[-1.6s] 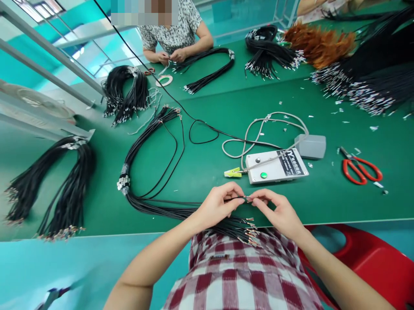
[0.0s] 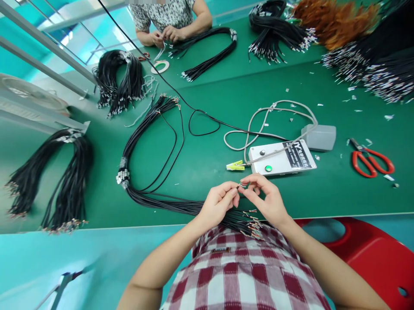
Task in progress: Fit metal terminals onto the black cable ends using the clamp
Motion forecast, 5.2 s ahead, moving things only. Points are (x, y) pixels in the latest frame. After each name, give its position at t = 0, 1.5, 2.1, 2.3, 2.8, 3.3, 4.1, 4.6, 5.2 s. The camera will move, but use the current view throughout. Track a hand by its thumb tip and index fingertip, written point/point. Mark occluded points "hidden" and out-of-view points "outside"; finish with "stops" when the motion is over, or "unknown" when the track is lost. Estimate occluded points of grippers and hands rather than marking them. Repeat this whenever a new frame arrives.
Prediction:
thin black cable: (184, 201) (178, 191) (175, 192) (176, 194) (177, 195) (177, 196) (159, 144) (166, 153) (166, 153)
thin black cable: hidden hidden (178, 201) (178, 201) (178, 201) (178, 201) (178, 201) (187, 202) (186, 203)
left hand: (239, 188)/(242, 195) (232, 184)/(235, 189) (222, 166)/(221, 169) (223, 166)/(222, 169) (224, 166)/(224, 169) (221, 167)/(222, 169) (145, 131)/(151, 131) (241, 196)/(245, 196) (246, 195)/(242, 198)
right hand: (243, 188)/(242, 184) (237, 185)/(242, 187) (239, 165)/(239, 165) (239, 164)/(239, 165) (247, 168)/(247, 161) (274, 179)/(268, 176) (250, 199)/(246, 198) (257, 187)/(254, 187) (249, 192)/(247, 193)

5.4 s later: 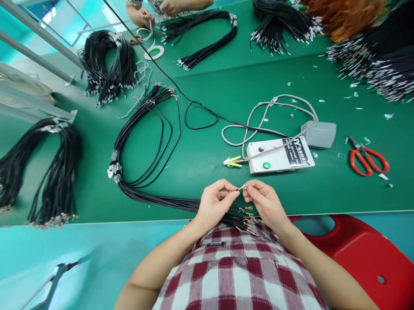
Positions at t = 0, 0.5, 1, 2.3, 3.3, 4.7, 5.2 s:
thin black cable: (180, 198) (179, 198) (178, 199) (179, 198) (167, 198) (168, 196) (157, 146)
left hand: (244, 192)/(235, 195) (242, 190)/(234, 192) (244, 193)/(240, 187) (240, 188)/(239, 193) (219, 164)/(215, 168) (217, 162)/(213, 166) (133, 117)/(139, 121)
right hand: (246, 188)/(243, 190) (240, 188)/(241, 191) (236, 192)/(238, 195) (247, 190)/(248, 195) (235, 158)/(235, 167) (266, 178)/(265, 177) (254, 198)/(248, 195)

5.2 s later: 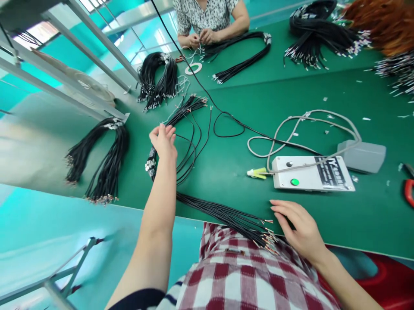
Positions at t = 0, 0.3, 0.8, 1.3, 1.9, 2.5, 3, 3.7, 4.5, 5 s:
thin black cable: (190, 151) (199, 162) (199, 162) (199, 162) (199, 162) (199, 162) hidden hidden hidden hidden
thin black cable: (210, 204) (202, 202) (203, 201) (203, 201) (201, 200) (200, 202) (194, 198) (194, 198) (193, 197) (193, 178)
left hand: (175, 125)/(179, 128) (264, 219)/(265, 218) (262, 207)/(263, 210) (259, 199)/(257, 203) (255, 195)/(253, 194) (255, 192)/(250, 196) (246, 174)/(240, 177) (247, 171)/(243, 174) (241, 170)/(238, 173) unknown
right hand: (277, 215)/(271, 210) (284, 209)/(278, 205) (276, 207)/(271, 203) (261, 197)/(262, 201) (258, 198)/(259, 204) (258, 198)/(255, 197) (262, 174)/(259, 176) (259, 171)/(258, 177) (293, 195)/(293, 195) (278, 209)/(274, 203)

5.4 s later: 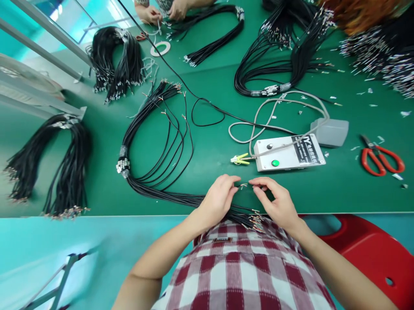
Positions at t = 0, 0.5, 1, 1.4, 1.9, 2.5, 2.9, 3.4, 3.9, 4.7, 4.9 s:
thin black cable: (184, 195) (181, 193) (183, 194) (183, 193) (176, 193) (177, 192) (178, 191) (175, 192) (168, 162) (174, 159) (174, 159)
thin black cable: hidden hidden hidden hidden hidden hidden hidden hidden hidden (194, 199) (182, 191)
left hand: (236, 187)/(241, 187) (235, 184)/(238, 180) (241, 179)/(237, 182) (237, 176)/(233, 180) (231, 164)/(225, 170) (230, 159)/(226, 162) (230, 159)/(227, 162) (222, 155)/(217, 158) (148, 127)/(143, 124) (199, 199)/(198, 201) (220, 196)/(219, 198)
right hand: (254, 189)/(251, 184) (236, 182)/(237, 183) (239, 183)/(240, 187) (242, 181)/(241, 177) (244, 162)/(241, 159) (244, 155)/(245, 161) (275, 165)/(275, 162) (275, 175)/(274, 175) (270, 184)/(269, 182) (269, 187)/(266, 185) (260, 193)/(253, 189)

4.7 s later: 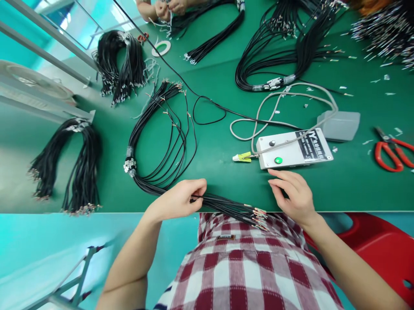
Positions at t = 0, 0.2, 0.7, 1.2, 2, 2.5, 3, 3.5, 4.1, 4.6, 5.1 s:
thin black cable: (196, 197) (184, 190) (187, 185) (185, 190) stops
left hand: (202, 197)/(200, 199) (221, 194)/(220, 196) (243, 182)/(245, 184) (239, 179)/(239, 183) (240, 177)/(235, 182) (239, 177)/(233, 181) (239, 177)/(233, 181) (236, 179)/(232, 176) (237, 174)/(231, 178) (232, 172)/(229, 177) (236, 170)/(233, 175)
right hand: (273, 185)/(269, 183) (263, 191)/(256, 187) (249, 215)/(240, 214) (242, 179)/(243, 179) (244, 176)/(243, 177) (238, 178)/(239, 178) (236, 175)/(237, 174) (234, 178)/(235, 180) (237, 179)/(238, 181) (235, 180)/(229, 175) (244, 176)/(242, 170)

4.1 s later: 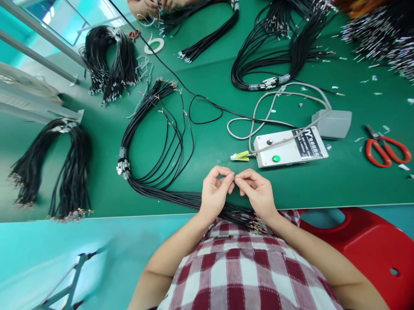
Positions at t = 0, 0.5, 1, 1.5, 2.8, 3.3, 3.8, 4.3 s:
thin black cable: (181, 192) (180, 192) (180, 193) (179, 194) (179, 192) (175, 193) (177, 161) (177, 161)
left hand: (236, 174)/(230, 177) (231, 171)/(228, 177) (234, 169)/(231, 174) (230, 163)/(228, 168) (228, 157)/(227, 160) (215, 152)/(212, 156) (226, 188)/(227, 186) (243, 191)/(244, 190)
right hand: (236, 178)/(237, 180) (233, 180)/(228, 174) (243, 175)/(240, 169) (247, 156)/(243, 154) (280, 170)/(280, 173) (277, 175)/(276, 177) (267, 186)/(262, 185) (264, 187)/(260, 184)

